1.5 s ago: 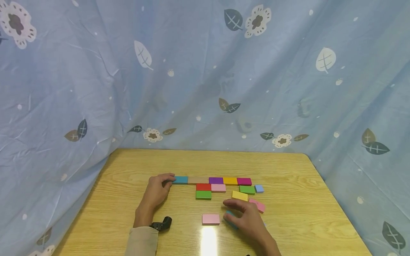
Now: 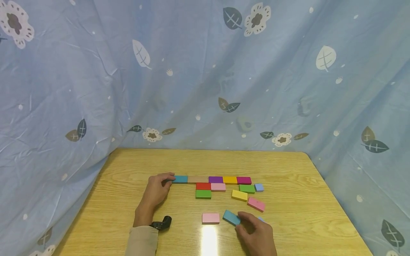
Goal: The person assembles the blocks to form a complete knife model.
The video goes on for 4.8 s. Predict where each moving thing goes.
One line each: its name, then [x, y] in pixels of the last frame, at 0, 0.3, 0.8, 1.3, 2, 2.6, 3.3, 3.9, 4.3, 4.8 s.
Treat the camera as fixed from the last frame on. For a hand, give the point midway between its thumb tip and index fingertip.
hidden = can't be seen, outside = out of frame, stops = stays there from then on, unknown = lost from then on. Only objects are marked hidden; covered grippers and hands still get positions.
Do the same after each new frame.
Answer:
short teal-blue rectangular block: [232, 218] [232, 215] [230, 199] [222, 196] [222, 198] [220, 196] stops
right hand: [238, 222] [239, 218] [237, 201] [227, 196] [226, 199] [223, 199] [221, 197] [224, 200] [226, 210] [218, 220]

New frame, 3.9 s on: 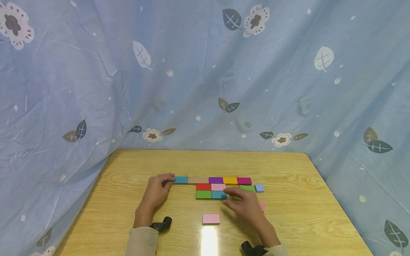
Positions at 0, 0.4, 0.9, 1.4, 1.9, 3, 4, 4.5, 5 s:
light pink rectangular block: [211, 219] [211, 219] [211, 219] [210, 219] [203, 206] [202, 204] [202, 202] [206, 203] [206, 203]
left hand: [174, 182] [174, 182] [174, 182] [174, 182] [174, 182] [174, 182] [174, 179] [198, 199] [206, 206]
right hand: [224, 199] [225, 209] [218, 219] [216, 218] [208, 208] [204, 205] [206, 203] [236, 194] [246, 195]

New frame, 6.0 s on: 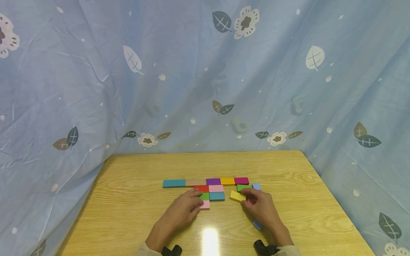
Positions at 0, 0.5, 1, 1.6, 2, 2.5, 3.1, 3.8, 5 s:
green rectangular block: [243, 188] [243, 188] [246, 193] [249, 194] [248, 194] [249, 194] [248, 194] [260, 194] [218, 206]
right hand: [242, 199] [244, 194] [251, 197] [256, 194] [254, 194] [255, 196] [254, 195] [268, 195] [224, 207]

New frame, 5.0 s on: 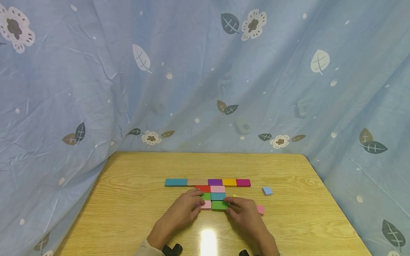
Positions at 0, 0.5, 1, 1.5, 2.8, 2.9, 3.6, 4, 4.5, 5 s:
deeper pink rectangular block: [259, 210] [259, 210] [259, 210] [259, 210] [258, 208] [259, 205] [240, 186] [235, 189] stops
right hand: [226, 207] [223, 207] [222, 207] [255, 206] [264, 208] [265, 206] [247, 187] [241, 188] [239, 189] [237, 190]

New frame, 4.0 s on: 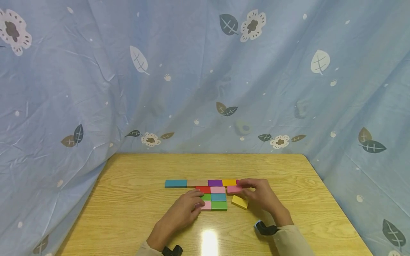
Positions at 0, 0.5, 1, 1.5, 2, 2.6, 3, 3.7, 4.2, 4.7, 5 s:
right hand: [241, 189] [239, 190] [237, 191] [237, 191] [237, 190] [237, 189] [237, 189] [237, 189] [252, 188] [258, 197] [254, 203]

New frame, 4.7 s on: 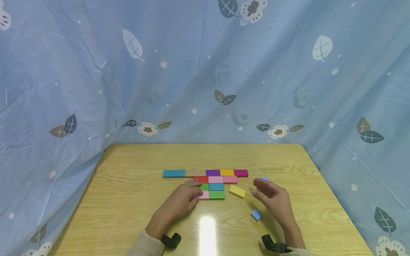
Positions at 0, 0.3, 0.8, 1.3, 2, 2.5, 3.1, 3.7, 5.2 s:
yellow rectangular block: [238, 191] [238, 191] [238, 191] [240, 191] [232, 185] stops
right hand: [255, 187] [251, 193] [244, 193] [247, 192] [239, 185] [237, 187] [236, 188] [236, 187] [259, 213]

